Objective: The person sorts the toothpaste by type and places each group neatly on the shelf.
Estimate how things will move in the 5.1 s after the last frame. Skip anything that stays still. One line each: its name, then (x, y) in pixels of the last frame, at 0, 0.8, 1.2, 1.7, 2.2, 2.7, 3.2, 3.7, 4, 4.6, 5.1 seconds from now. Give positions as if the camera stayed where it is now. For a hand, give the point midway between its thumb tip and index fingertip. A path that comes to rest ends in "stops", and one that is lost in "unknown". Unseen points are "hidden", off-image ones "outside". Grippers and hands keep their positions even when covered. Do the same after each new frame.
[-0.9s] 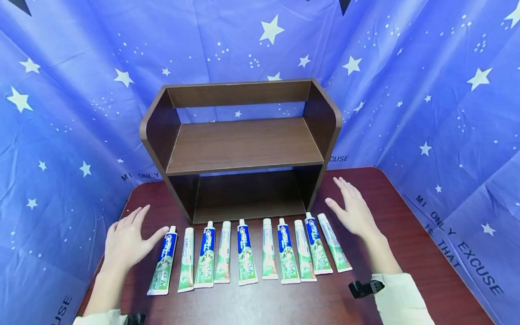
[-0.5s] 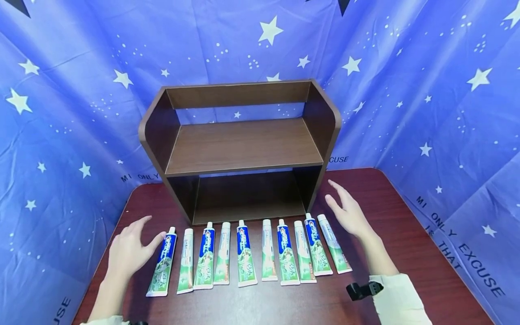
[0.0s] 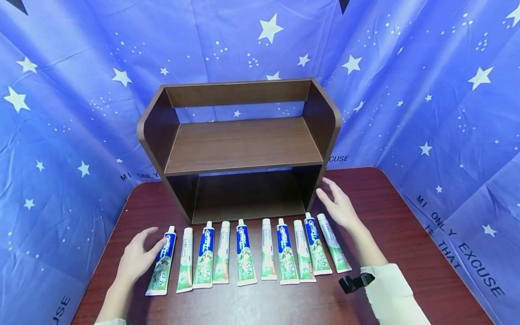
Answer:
left hand: (161, 236) (164, 254) (163, 254) (162, 255) (161, 254) (163, 254) (164, 255) (167, 255) (168, 257) (164, 261) (169, 257)

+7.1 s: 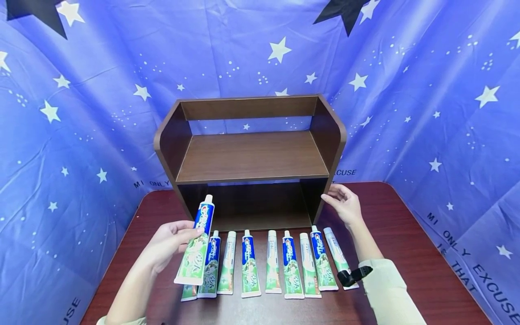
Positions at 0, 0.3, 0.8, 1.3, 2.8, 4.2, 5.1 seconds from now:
blue and green toothpaste tube: (198, 241) (202, 225) (202, 183) (209, 160) (205, 156) stops
left hand: (204, 232) (206, 214) (206, 175) (212, 153) (204, 149) (211, 199) (199, 241)

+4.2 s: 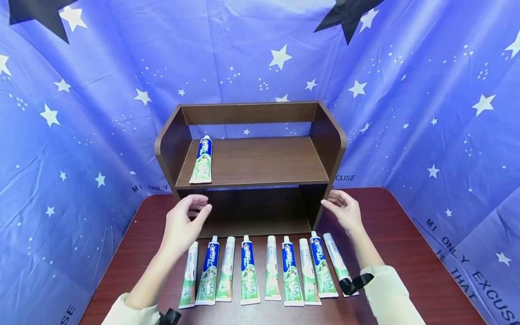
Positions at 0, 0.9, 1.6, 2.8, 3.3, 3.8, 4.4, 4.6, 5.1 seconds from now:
left hand: (211, 204) (198, 247) (189, 266) (191, 274) (192, 274) stops

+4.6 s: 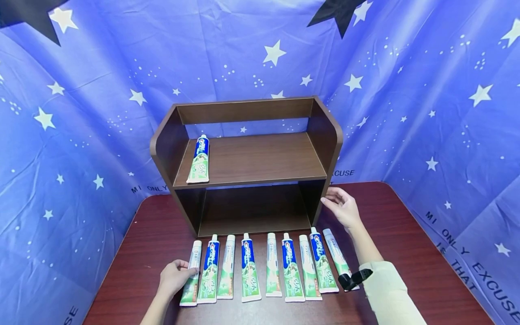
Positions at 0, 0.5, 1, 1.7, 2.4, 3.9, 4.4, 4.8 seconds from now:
slim white and green toothpaste tube: (193, 274) (193, 272) (192, 273) (191, 270) (201, 249) (220, 211) (218, 211) (216, 211)
left hand: (195, 272) (196, 272) (195, 271) (194, 268) (205, 247) (224, 209) unknown

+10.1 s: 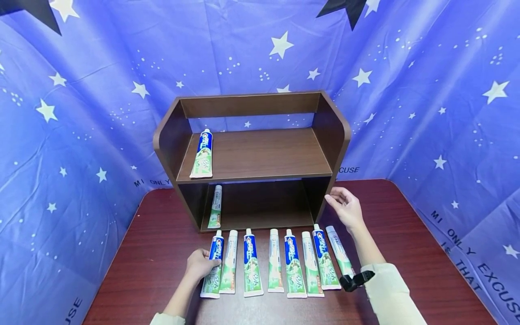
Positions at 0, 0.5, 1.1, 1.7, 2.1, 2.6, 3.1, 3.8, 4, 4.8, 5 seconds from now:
blue and green toothpaste tube: (214, 265) (211, 265) (212, 266) (217, 262) (222, 258) (226, 257) (224, 254) (229, 248) (231, 248) (235, 243) (236, 241)
left hand: (217, 264) (215, 264) (216, 263) (222, 258) (226, 253) (229, 251) (229, 248) (233, 240) (234, 240) (239, 234) (240, 231)

